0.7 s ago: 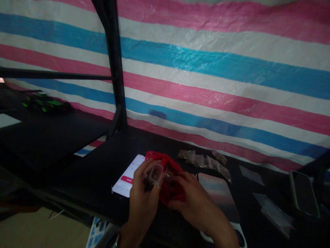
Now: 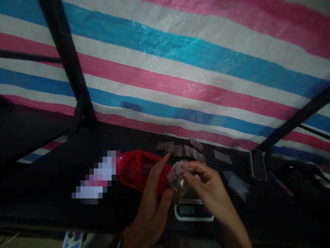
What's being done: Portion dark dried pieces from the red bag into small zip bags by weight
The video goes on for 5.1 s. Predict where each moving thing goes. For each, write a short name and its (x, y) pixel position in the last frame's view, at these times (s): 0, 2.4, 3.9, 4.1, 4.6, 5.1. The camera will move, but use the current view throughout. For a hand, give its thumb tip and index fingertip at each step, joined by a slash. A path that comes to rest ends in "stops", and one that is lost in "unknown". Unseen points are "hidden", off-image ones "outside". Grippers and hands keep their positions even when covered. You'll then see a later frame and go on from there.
small zip bag of dark pieces: (178, 180) (195, 171) (168, 162) (166, 162) (169, 162) (171, 163)
left hand: (168, 182)/(167, 159) (180, 205)/(182, 189) (157, 158)/(163, 156) (160, 155)/(164, 156) (164, 154)/(167, 156) (173, 156)/(174, 158)
right hand: (182, 171)/(178, 169) (195, 164)/(197, 158) (174, 153)/(171, 156) (174, 152)/(172, 157) (175, 154)/(173, 157) (176, 156)/(174, 158)

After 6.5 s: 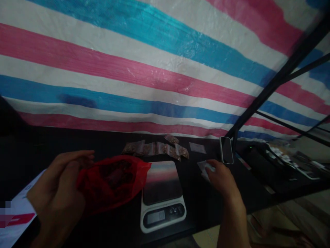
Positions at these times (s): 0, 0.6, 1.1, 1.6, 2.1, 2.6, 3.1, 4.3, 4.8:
small clear zip bag: (206, 169) (207, 170) (173, 160) (137, 186) (119, 182) (72, 183) (81, 203) hidden outside
red plastic bag: (113, 181) (113, 181) (113, 181) (113, 181) (113, 181) (113, 181) (113, 181) (105, 178) (86, 184)
small clear plastic scoop: (115, 177) (115, 177) (115, 177) hidden hidden hidden (115, 177) (125, 110) (111, 94)
right hand: (206, 167)/(204, 161) (206, 167)/(205, 171) (169, 165)/(172, 166) (119, 181)/(132, 180) (82, 182)/(110, 170) (96, 171)/(97, 169) (119, 181)/(108, 176) (120, 110)/(129, 111) (93, 100)/(111, 104)

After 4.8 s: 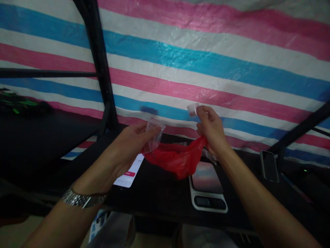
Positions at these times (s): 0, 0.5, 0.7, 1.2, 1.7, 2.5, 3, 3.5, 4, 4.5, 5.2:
small clear zip bag: (153, 134) (166, 167) (155, 169) (153, 168) (169, 152) (158, 157) (157, 156) (154, 155) (163, 157) (163, 157) (159, 158)
red plastic bag: (175, 158) (178, 167) (177, 167) (167, 165) (168, 162) stops
small clear plastic scoop: (193, 110) (182, 125) (179, 130) (175, 163) (175, 157) (172, 159) (170, 159) (169, 160) (170, 155) (168, 155) (171, 157)
left hand: (168, 131)/(166, 133) (175, 165)/(171, 166) (166, 167)/(162, 172) (158, 165)/(157, 164) (171, 152)/(172, 152) (165, 153)/(165, 151) (163, 150)/(162, 150) (159, 147)/(158, 150) (163, 158)/(167, 151) (169, 158)/(170, 153) (166, 155)/(165, 157)
right hand: (188, 113)/(188, 114) (183, 120)/(184, 119) (179, 130)/(181, 123) (178, 166)/(172, 161) (181, 159)/(173, 156) (177, 159)/(170, 155) (175, 159)/(167, 155) (172, 162)/(165, 156) (172, 157)/(167, 150) (172, 155)/(162, 150) (177, 160)/(167, 154)

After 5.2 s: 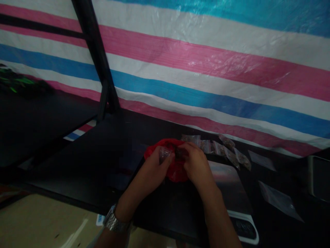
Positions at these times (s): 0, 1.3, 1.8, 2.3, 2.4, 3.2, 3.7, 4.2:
small clear zip bag: (164, 155) (165, 155) (165, 152) (174, 158) (173, 157) (169, 166) (166, 171) (161, 165)
small clear plastic scoop: (180, 153) (181, 160) (181, 155) (180, 156) (178, 155) (182, 170) (189, 162) (186, 159)
left hand: (173, 152)/(172, 154) (174, 162)/(168, 152) (170, 156)/(169, 149) (181, 160)/(181, 152) (182, 157)/(181, 152) unknown
right hand: (188, 159)/(176, 150) (188, 166)/(175, 159) (185, 159)/(178, 150) (187, 157)/(170, 153) (187, 154)/(169, 150) (187, 176)/(174, 166) (191, 168)/(182, 161) (191, 163)/(182, 155)

